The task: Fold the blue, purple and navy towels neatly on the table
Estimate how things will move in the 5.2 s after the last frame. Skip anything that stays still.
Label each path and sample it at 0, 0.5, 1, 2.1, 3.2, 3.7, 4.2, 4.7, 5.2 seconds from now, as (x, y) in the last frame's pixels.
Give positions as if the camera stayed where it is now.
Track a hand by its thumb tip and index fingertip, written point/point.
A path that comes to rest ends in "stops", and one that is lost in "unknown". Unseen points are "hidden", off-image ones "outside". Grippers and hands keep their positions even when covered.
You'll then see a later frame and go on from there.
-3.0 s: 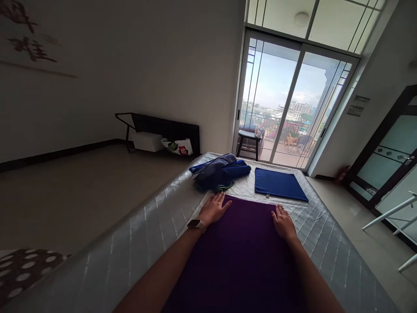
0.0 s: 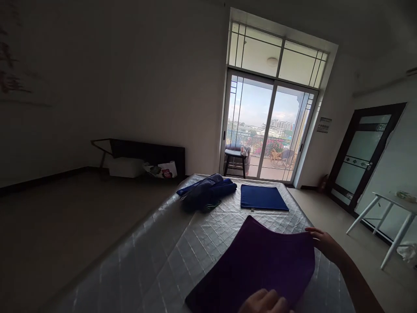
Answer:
purple towel: (264, 263) (287, 269) (287, 269) (264, 196) stops
blue towel with green trim: (214, 195) (214, 195) (214, 195) (214, 195) (214, 195) (218, 191) (215, 185) (228, 208) (213, 255)
right hand: (307, 229)/(305, 229) (363, 234)/(362, 227) (340, 213)/(340, 210) (291, 206)/(291, 207) stops

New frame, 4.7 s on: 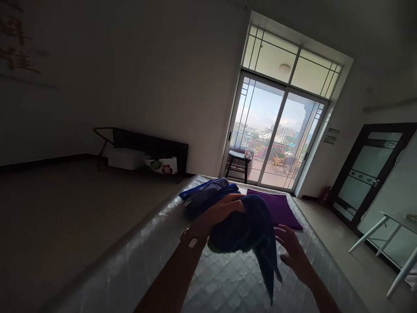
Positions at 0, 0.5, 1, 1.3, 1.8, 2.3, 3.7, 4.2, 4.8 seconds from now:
blue towel with green trim: (248, 228) outside outside outside outside (250, 312) outside outside (241, 274)
left hand: (243, 208)/(248, 200) (232, 242)/(236, 235) (238, 263)/(237, 254) (240, 278)/(237, 259) outside/(248, 283) outside unknown
right hand: (282, 255)/(278, 227) (249, 305)/(250, 280) (230, 287)/(224, 297) (227, 289)/(230, 302) outside outside unknown

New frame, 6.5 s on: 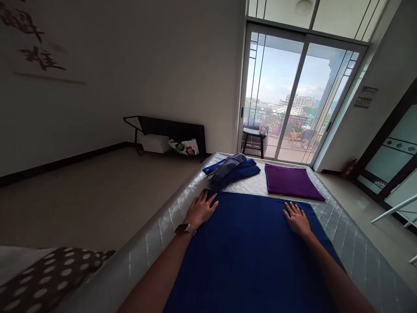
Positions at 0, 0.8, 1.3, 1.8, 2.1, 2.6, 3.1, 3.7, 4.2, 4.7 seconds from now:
right hand: (284, 212)/(285, 202) (275, 209)/(277, 200) (306, 210)/(307, 203) (245, 207)/(249, 197) (283, 207)/(285, 199) (280, 206)/(283, 198) (280, 219)/(284, 210) (287, 214)/(289, 206) (280, 209)/(283, 201) (273, 210)/(275, 202)

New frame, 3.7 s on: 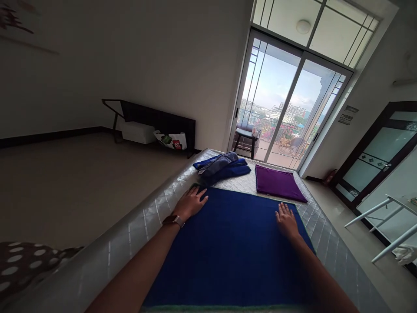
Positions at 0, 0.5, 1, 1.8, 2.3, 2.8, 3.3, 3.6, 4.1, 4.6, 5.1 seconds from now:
right hand: (273, 212)/(276, 205) (267, 207)/(270, 201) (260, 208)/(263, 201) (292, 221)/(296, 216) (251, 207)/(253, 197) (284, 208)/(287, 204) (241, 218)/(247, 207) (288, 219)/(292, 213) (246, 230)/(251, 216) (288, 247)/(292, 234) (274, 252)/(276, 234)

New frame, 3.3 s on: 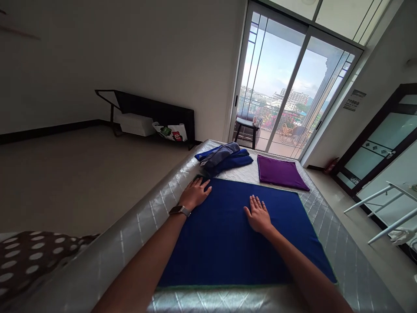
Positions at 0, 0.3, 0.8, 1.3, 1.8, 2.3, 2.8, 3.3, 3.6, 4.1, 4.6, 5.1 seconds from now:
left hand: (211, 186)/(208, 179) (210, 186)/(208, 179) (211, 186)/(208, 179) (210, 186)/(208, 179) (210, 186)/(208, 179) (210, 186)/(208, 179) (210, 186)/(208, 179) (210, 187)/(207, 180) (209, 187)/(207, 180) (208, 187)/(205, 180) (208, 186)/(207, 180) (324, 285)/(317, 275)
right hand: (245, 206)/(250, 196) (291, 207)/(294, 201) (250, 218)/(255, 205) (290, 233)/(294, 221) (277, 237)/(279, 221) (269, 245)/(275, 227) (305, 235)/(309, 224) (271, 201)/(274, 194) (292, 198)/(294, 192) (293, 194)/(291, 192) stops

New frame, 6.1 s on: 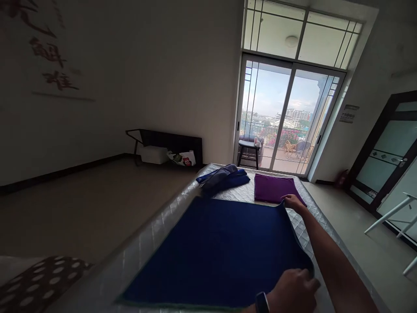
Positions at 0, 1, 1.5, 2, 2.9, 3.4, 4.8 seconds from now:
blue towel with green trim: (225, 248) (212, 250) (210, 250) (212, 254) (291, 289) (238, 256) (239, 250)
right hand: (280, 197)/(279, 199) (198, 198)/(195, 199) (201, 193)/(198, 193) (222, 184)/(219, 183) (300, 164)/(298, 161) (231, 219)/(235, 210) (299, 312)/(288, 294)

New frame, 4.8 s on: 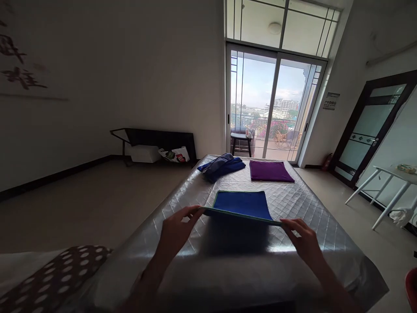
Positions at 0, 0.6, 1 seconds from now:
blue towel with green trim: (242, 207) (239, 209) (241, 163)
left hand: (204, 207)/(202, 208) (204, 141)/(202, 141) (207, 128)/(207, 131)
right hand: (284, 226)/(277, 220) (289, 147)/(287, 144) (278, 134)/(275, 136)

